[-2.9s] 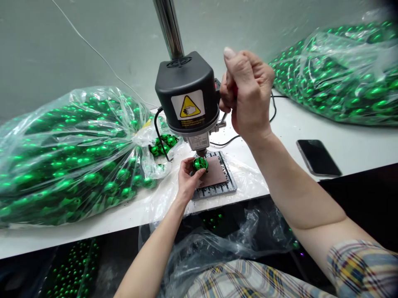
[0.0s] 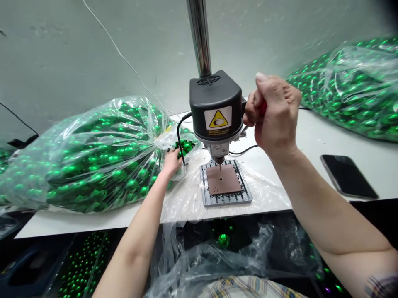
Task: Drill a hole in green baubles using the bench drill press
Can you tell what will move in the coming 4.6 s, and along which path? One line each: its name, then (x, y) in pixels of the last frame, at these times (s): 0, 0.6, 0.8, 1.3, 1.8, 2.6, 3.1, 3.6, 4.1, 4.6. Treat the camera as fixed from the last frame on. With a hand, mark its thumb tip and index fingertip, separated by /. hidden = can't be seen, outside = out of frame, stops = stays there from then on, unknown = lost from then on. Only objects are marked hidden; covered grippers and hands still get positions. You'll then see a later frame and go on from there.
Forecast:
drill press feed lever with red knob: (254, 116) (253, 116) (254, 118) (256, 117) (257, 118) (255, 137) (252, 145) (254, 114) (252, 114) (251, 112)
shiny green bauble: hidden (174, 179) (210, 184) (212, 175) (219, 175) (221, 175) (220, 175) (213, 181) hidden hidden
left hand: (182, 158)/(183, 153) (177, 172)/(170, 170) (203, 175)/(204, 178) (218, 179)/(207, 169) (226, 180)/(219, 168) (227, 181)/(219, 167) (227, 181)/(218, 167) (221, 186)/(210, 176) (180, 162)/(183, 158) (181, 154)/(179, 149)
right hand: (253, 72)/(262, 108) (265, 62)/(263, 106) (270, 60)/(263, 105) (268, 66)/(260, 105) (267, 65)/(263, 104) (263, 131)/(272, 156) (253, 159)/(268, 174) (272, 44)/(256, 98) (253, 62)/(256, 97) (256, 56)/(257, 96)

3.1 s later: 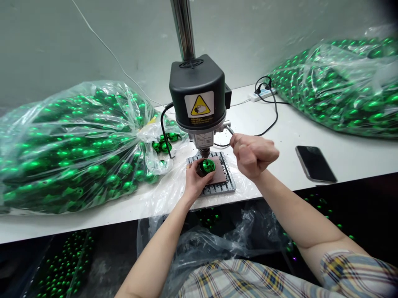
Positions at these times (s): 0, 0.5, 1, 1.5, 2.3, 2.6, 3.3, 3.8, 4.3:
drill press feed lever with red knob: (235, 136) (237, 104) (235, 104) (234, 101) (235, 105) (236, 105) (237, 118) (235, 132) (235, 136)
shiny green bauble: (206, 168) (199, 174) hidden hidden hidden hidden hidden hidden hidden
shiny green bauble: hidden hidden (155, 146) (161, 144) (199, 164) (205, 164) (207, 168) stops
left hand: (213, 173)/(204, 160) (206, 178)/(196, 169) (165, 156)/(169, 151) (167, 147)/(165, 142) (202, 166)/(194, 160) (209, 167)/(200, 160) (212, 173)/(205, 161) stops
right hand: (236, 150)/(249, 164) (255, 24)/(239, 87) (236, 46)/(240, 87) (239, 38)/(240, 85) (239, 28)/(239, 83) (234, 31)/(238, 82) (240, 67)/(248, 113) (241, 133)/(255, 151) (234, 153)/(248, 164)

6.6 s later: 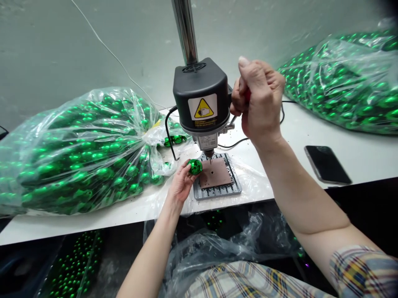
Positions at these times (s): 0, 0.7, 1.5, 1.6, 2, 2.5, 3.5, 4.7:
drill press feed lever with red knob: (240, 108) (240, 107) (240, 126) (240, 128) (240, 134) (240, 117) (237, 106) (238, 108)
shiny green bauble: (195, 167) (209, 168) (212, 169) (213, 168) (212, 169) (211, 170) hidden hidden
shiny green bauble: hidden hidden hidden hidden hidden hidden (169, 167) (202, 165)
left hand: (192, 164)/(190, 160) (214, 173)/(206, 160) (219, 176)/(209, 162) (219, 176)/(209, 162) (219, 176)/(210, 161) (220, 174)/(209, 162) (171, 167)/(173, 163) (206, 168)/(198, 159)
right hand: (257, 37)/(248, 91) (258, 35)/(252, 91) (249, 101)/(255, 135) (248, 107)/(257, 138) (243, 136)/(259, 154) (246, 78)/(252, 117) (240, 40)/(245, 87) (251, 32)/(247, 86)

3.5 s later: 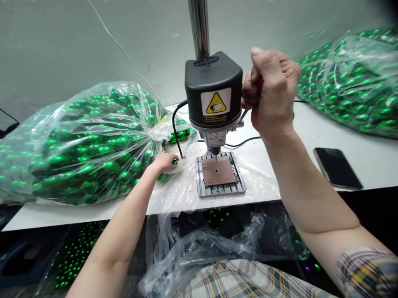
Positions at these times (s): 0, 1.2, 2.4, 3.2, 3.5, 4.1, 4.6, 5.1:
drill press feed lever with red knob: (250, 102) (251, 104) (251, 129) (252, 129) (250, 101) (249, 97) (249, 99) (250, 103)
shiny green bauble: (173, 163) (207, 163) (218, 167) (217, 168) (213, 190) hidden hidden hidden
shiny green bauble: hidden hidden hidden hidden hidden hidden (168, 147) (191, 172)
left hand: (175, 164)/(177, 159) (211, 165)/(203, 157) (223, 173)/(215, 160) (222, 173)/(214, 161) (220, 199)/(214, 185) unknown
right hand: (262, 29)/(260, 82) (275, 19)/(262, 81) (261, 121)/(272, 148) (261, 120)/(265, 146) (252, 36)/(255, 78) (250, 39)/(259, 85) (250, 50)/(258, 84) (263, 23)/(257, 81)

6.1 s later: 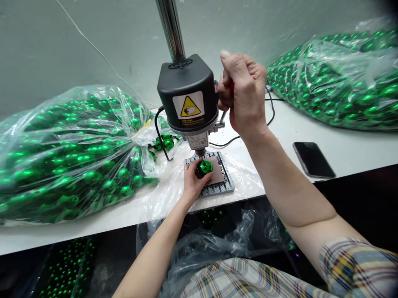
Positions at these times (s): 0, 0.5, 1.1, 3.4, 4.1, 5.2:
drill press feed lever with red knob: (226, 106) (227, 124) (229, 136) (225, 104) (225, 110) (228, 109)
shiny green bauble: hidden hidden hidden (169, 143) (181, 175) (194, 163)
left hand: (211, 173)/(203, 160) (211, 174)/(203, 160) (211, 173)/(204, 161) (174, 144)/(173, 139) (175, 169)/(181, 169) (196, 165)/(189, 157)
right hand: (232, 17)/(235, 82) (231, 89)/(242, 127) (233, 147)/(246, 161) (234, 34)/(236, 95) (252, 26)/(236, 94) (257, 25)/(237, 93)

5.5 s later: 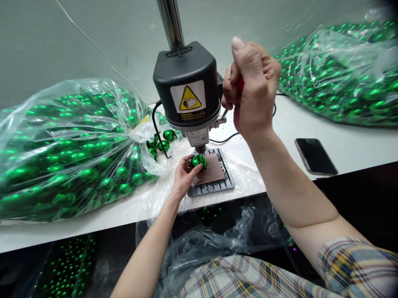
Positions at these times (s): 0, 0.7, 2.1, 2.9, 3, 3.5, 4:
shiny green bauble: (199, 162) (205, 165) (199, 170) (193, 177) (193, 178) (192, 180) (183, 187)
left hand: (202, 165)/(194, 156) (210, 171)/(201, 160) (206, 174)/(194, 165) (201, 185)/(188, 177) (200, 185)/(189, 179) (200, 188)/(182, 177) (191, 195)/(173, 198)
right hand: (251, 7)/(242, 82) outside/(244, 81) outside/(242, 85) (234, 47)/(239, 86) (232, 45)/(240, 86) (230, 45)/(240, 87) (236, 51)/(243, 87)

